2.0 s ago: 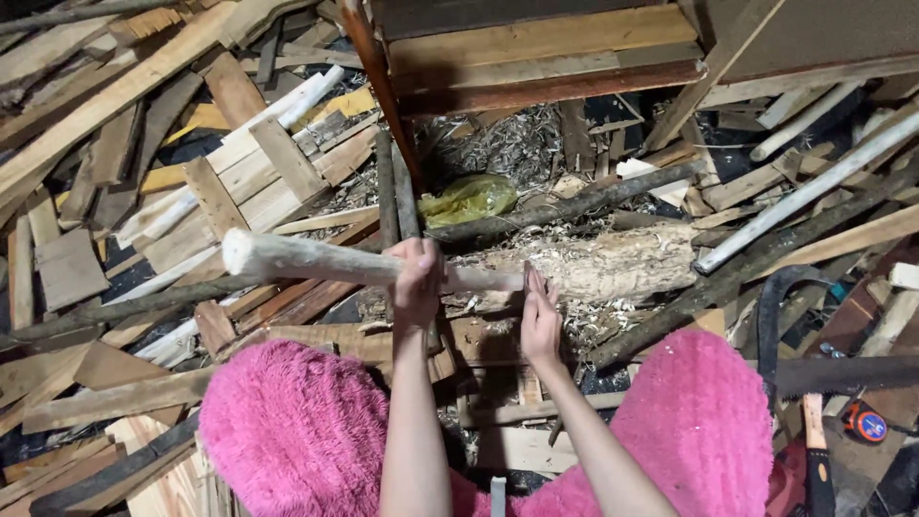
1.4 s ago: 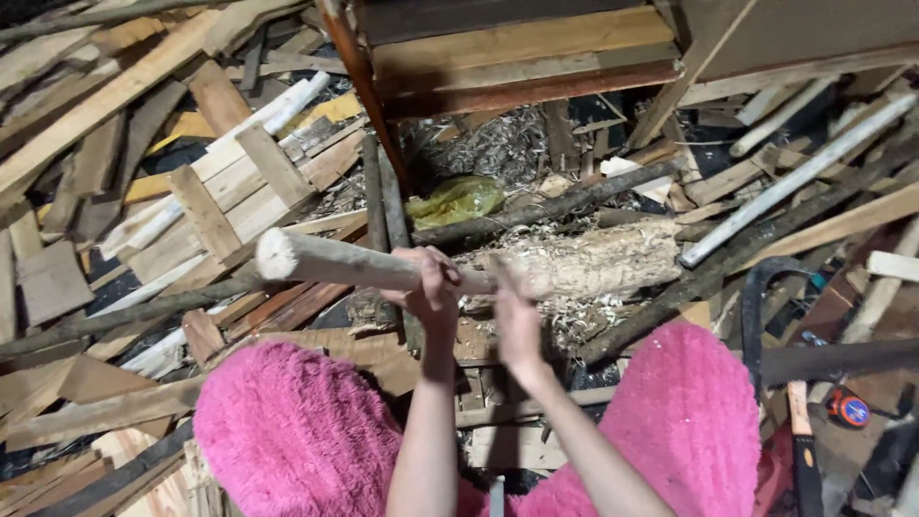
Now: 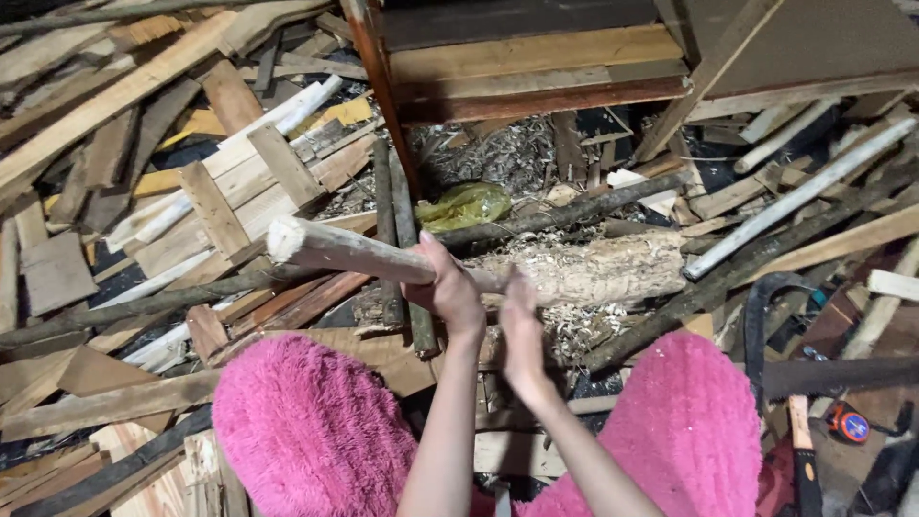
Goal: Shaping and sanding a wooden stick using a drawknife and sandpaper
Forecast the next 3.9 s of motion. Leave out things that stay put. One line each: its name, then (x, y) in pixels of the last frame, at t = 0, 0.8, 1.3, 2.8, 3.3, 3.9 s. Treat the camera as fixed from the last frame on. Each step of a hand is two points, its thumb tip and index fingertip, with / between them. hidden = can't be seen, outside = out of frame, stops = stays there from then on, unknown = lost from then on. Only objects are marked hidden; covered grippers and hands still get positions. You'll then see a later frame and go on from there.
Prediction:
pale peeled wooden stick: (414, 267) (410, 272) (442, 271) (488, 304) (459, 260) (459, 244)
reddish-brown sandpaper piece: (514, 277) (547, 285) (592, 301) (586, 363) hidden hidden
left hand: (425, 236)/(442, 259) (417, 237)/(436, 264) (364, 219)/(383, 229) (428, 206)/(442, 215) (444, 202)/(453, 217) (464, 208)/(460, 218)
right hand: (507, 294)/(513, 267) (544, 293)/(536, 300) (613, 299)/(584, 294) (594, 389)/(557, 361) (548, 433)/(567, 392) (554, 385)/(559, 367)

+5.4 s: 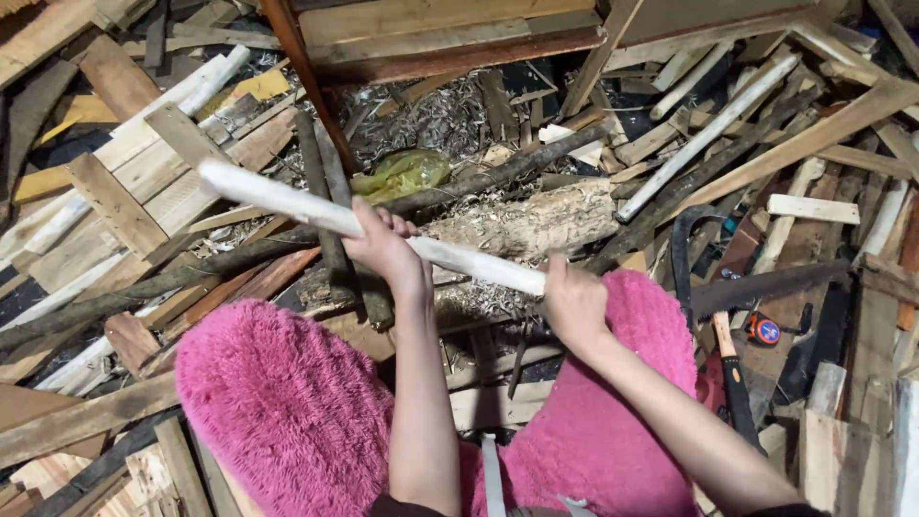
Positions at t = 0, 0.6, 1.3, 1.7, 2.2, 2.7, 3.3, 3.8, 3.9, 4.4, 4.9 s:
pale peeled wooden stick: (391, 236) (429, 273) (407, 241) (407, 280) (410, 260) (422, 254) (393, 226) (418, 244) (391, 229) (407, 229) (438, 233)
reddish-brown sandpaper piece: hidden hidden hidden hidden (575, 335) (521, 367) hidden hidden hidden hidden hidden
left hand: (355, 194)/(371, 215) (376, 199)/(373, 196) (383, 187)/(376, 220) (334, 218)/(339, 224) (353, 196)/(345, 210) (392, 180)/(378, 208) (381, 185)/(389, 207) (391, 178)/(398, 207) (376, 178)/(387, 202) (397, 184)/(398, 211) (431, 180)/(431, 205)
right hand: (547, 292)/(551, 267) (526, 422)/(538, 413) (545, 354)/(551, 343) (562, 416)/(566, 439) (588, 285)/(553, 309) (525, 330)/(512, 335) (511, 326)/(513, 304) (504, 384)/(501, 367) (509, 345)/(510, 325) (481, 316)/(492, 296) (486, 339)/(488, 323)

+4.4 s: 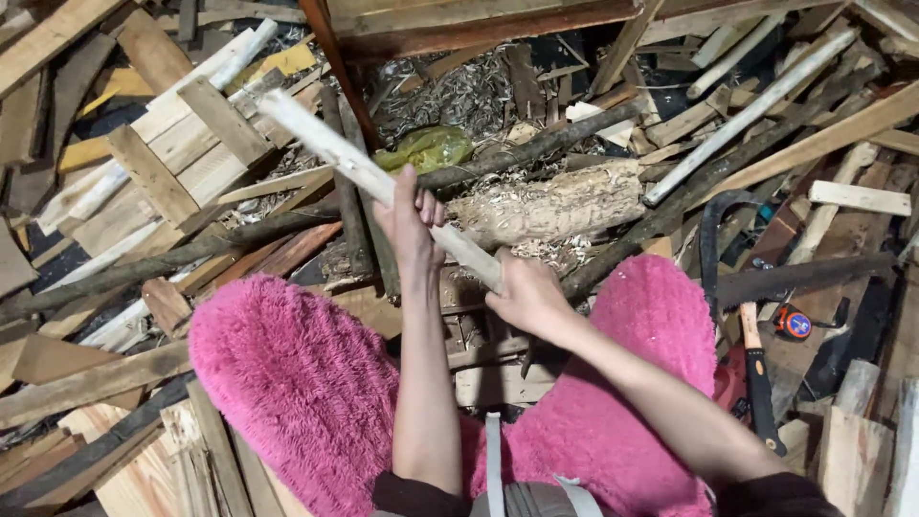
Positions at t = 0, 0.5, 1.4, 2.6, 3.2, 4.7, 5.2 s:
pale peeled wooden stick: (416, 213) (446, 217) (450, 275) (481, 271) (383, 227) (401, 212) (401, 246)
reddish-brown sandpaper piece: hidden hidden hidden hidden (551, 292) (480, 228) (484, 233)
left hand: (404, 167)/(406, 194) (438, 163)/(438, 188) (410, 215)/(413, 210) (470, 214)/(462, 202) (331, 164)/(360, 188) (411, 191)/(379, 176) (335, 235)/(362, 236)
right hand: (490, 301)/(501, 282) (493, 325)/(496, 309) (488, 358)/(490, 345) (485, 346)/(497, 338) (549, 281)/(539, 284) (490, 258)/(478, 212) (481, 261)/(482, 217)

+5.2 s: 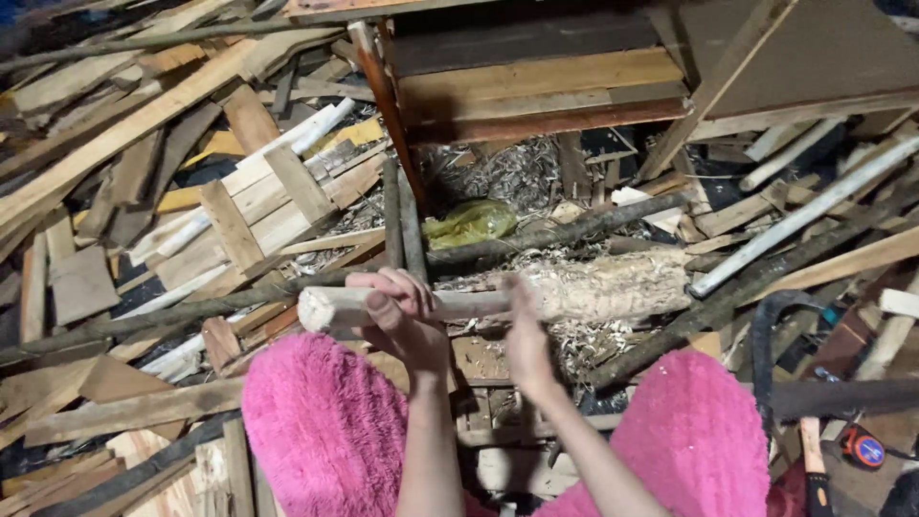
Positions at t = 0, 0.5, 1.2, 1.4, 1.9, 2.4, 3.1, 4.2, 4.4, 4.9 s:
pale peeled wooden stick: (428, 304) (433, 300) (425, 304) (419, 308) (439, 310) (451, 314) (451, 312) (409, 297) (421, 302) (426, 312)
reddish-brown sandpaper piece: (513, 292) (543, 287) (470, 292) (505, 292) (535, 299) (540, 304) (484, 304) (514, 281) (453, 294) (477, 295)
left hand: (368, 290)/(393, 290) (382, 278)/(385, 300) (374, 285)/(384, 298) (360, 295)/(377, 300) (393, 315)/(415, 301) (405, 307)/(412, 306) (390, 336)/(414, 301) (321, 346)/(357, 296) (364, 362)/(396, 306) (421, 354)/(405, 314)
right hand: (508, 319)/(512, 276) (529, 312)/(531, 271) (479, 318)/(473, 275) (509, 352)/(518, 298) (530, 316)/(536, 281) (531, 312)/(529, 285) (491, 333)/(481, 293) (508, 301)/(495, 283) (466, 331)/(446, 291) (484, 324)/(468, 285)

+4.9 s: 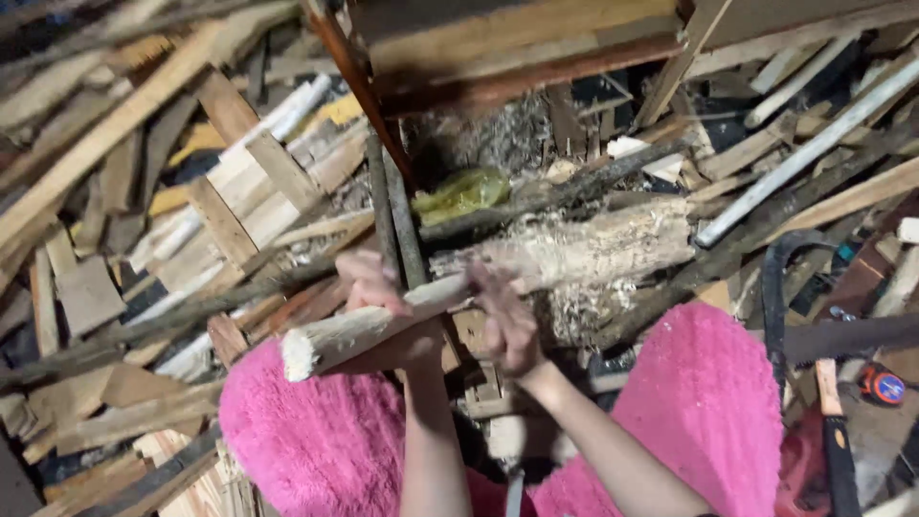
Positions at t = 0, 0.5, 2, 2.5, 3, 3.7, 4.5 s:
pale peeled wooden stick: (416, 304) (412, 307) (405, 301) (461, 306) (405, 307) (397, 303) (385, 302)
reddish-brown sandpaper piece: (480, 279) (509, 273) (537, 282) (537, 268) (526, 282) (526, 278) (485, 338)
left hand: (411, 349)/(397, 307) (403, 309)/(391, 291) (390, 270)/(395, 281) (416, 286)/(431, 276) (389, 271)/(376, 281) (374, 267)/(394, 292) (342, 270)/(364, 285)
right hand: (488, 308)/(470, 269) (519, 287)/(532, 239) (549, 320)/(541, 270) (548, 304)/(534, 263) (546, 320)/(529, 281) (534, 300)/(546, 253) (501, 353)/(519, 305)

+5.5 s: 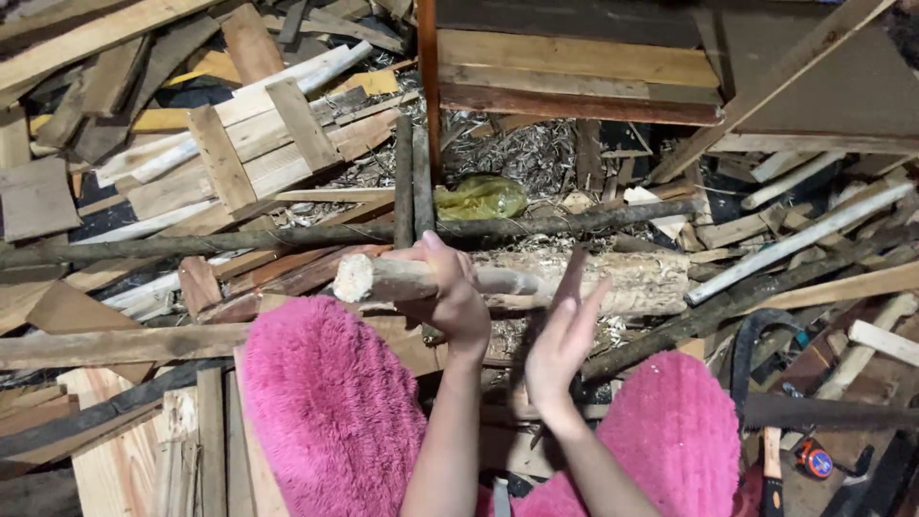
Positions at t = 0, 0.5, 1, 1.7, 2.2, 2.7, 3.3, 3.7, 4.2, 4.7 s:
pale peeled wooden stick: (452, 281) (451, 285) (491, 295) (444, 270) (466, 282) (456, 282) (501, 323) (561, 284) (571, 290) (526, 270)
reddish-brown sandpaper piece: (572, 277) (518, 282) (539, 272) (544, 281) (527, 272) (514, 277) (569, 296) (627, 299) (594, 275) (649, 321)
left hand: (431, 236)/(436, 262) (439, 290)/(442, 276) (517, 291)/(502, 288) (436, 229)/(443, 250) (511, 279)/(488, 295) (431, 280)/(427, 230) (420, 321)/(427, 290) (500, 278)/(505, 261) (564, 272)/(550, 261) (452, 231)/(436, 223)
right hand: (558, 305)/(587, 274) (525, 306)/(524, 274) (546, 296)/(538, 264) (572, 310)/(565, 322) (537, 317)/(532, 286) (520, 322)/(508, 290) (593, 343)/(584, 287) (640, 329)/(635, 291) (577, 326)/(588, 275) (667, 347)/(666, 303)

